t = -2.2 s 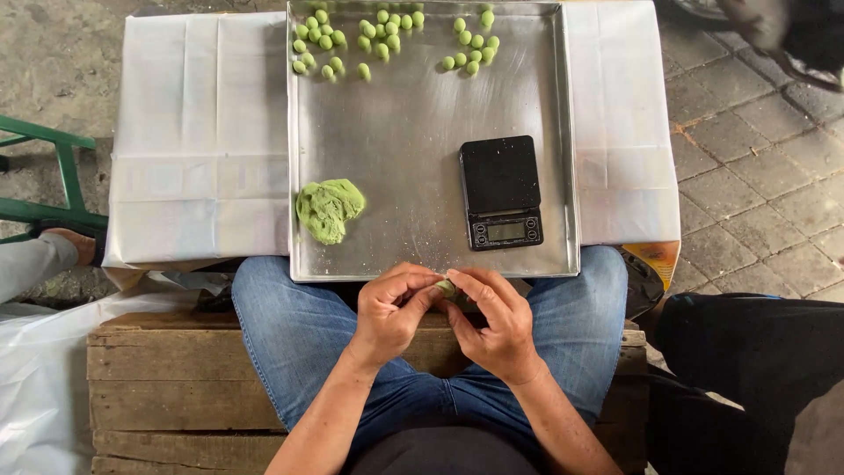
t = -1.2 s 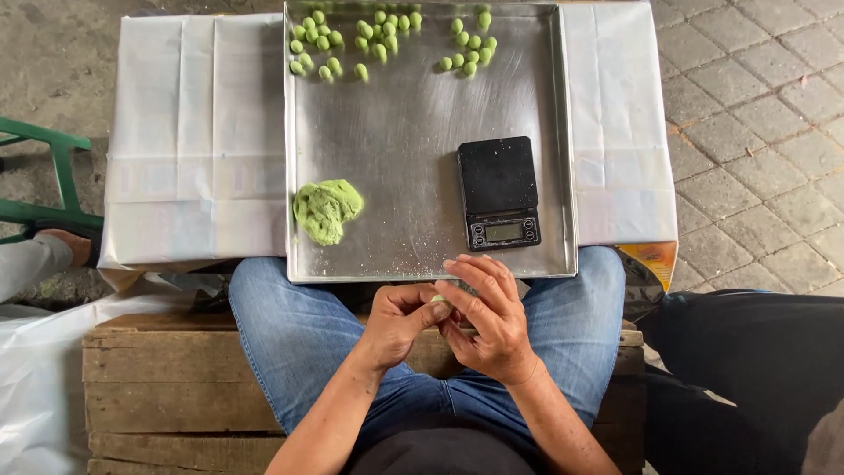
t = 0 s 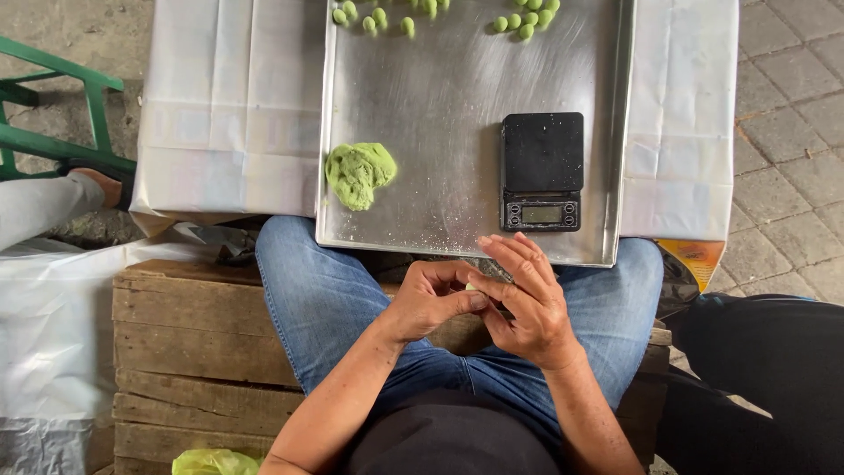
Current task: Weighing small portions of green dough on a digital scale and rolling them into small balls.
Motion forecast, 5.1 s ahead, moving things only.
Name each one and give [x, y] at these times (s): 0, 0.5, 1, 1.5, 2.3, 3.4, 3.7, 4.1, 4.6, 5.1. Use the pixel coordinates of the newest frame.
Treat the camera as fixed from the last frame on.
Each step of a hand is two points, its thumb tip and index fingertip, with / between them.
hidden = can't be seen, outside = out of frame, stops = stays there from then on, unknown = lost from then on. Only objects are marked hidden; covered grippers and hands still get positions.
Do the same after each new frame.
small green dough piece: [471, 288] [477, 286] [477, 288] [478, 288] [479, 288] [471, 284] [471, 277] [473, 260] [484, 252] [485, 255]
left hand: [493, 300]/[490, 291] [494, 297]/[487, 294] [495, 297]/[491, 290] [489, 296]/[485, 290] [490, 297]/[482, 292] [489, 296]/[486, 289] [487, 285]/[485, 281] [480, 271]/[479, 253] [478, 252]/[487, 238] [479, 255]/[492, 242]
right hand: [470, 288]/[467, 277] [467, 292]/[470, 273] [471, 288]/[474, 275] [470, 289]/[467, 277] [469, 287]/[471, 274] [466, 287]/[470, 274] [466, 282]/[470, 271] [474, 269]/[475, 257] [485, 256]/[492, 250] [484, 256]/[487, 254]

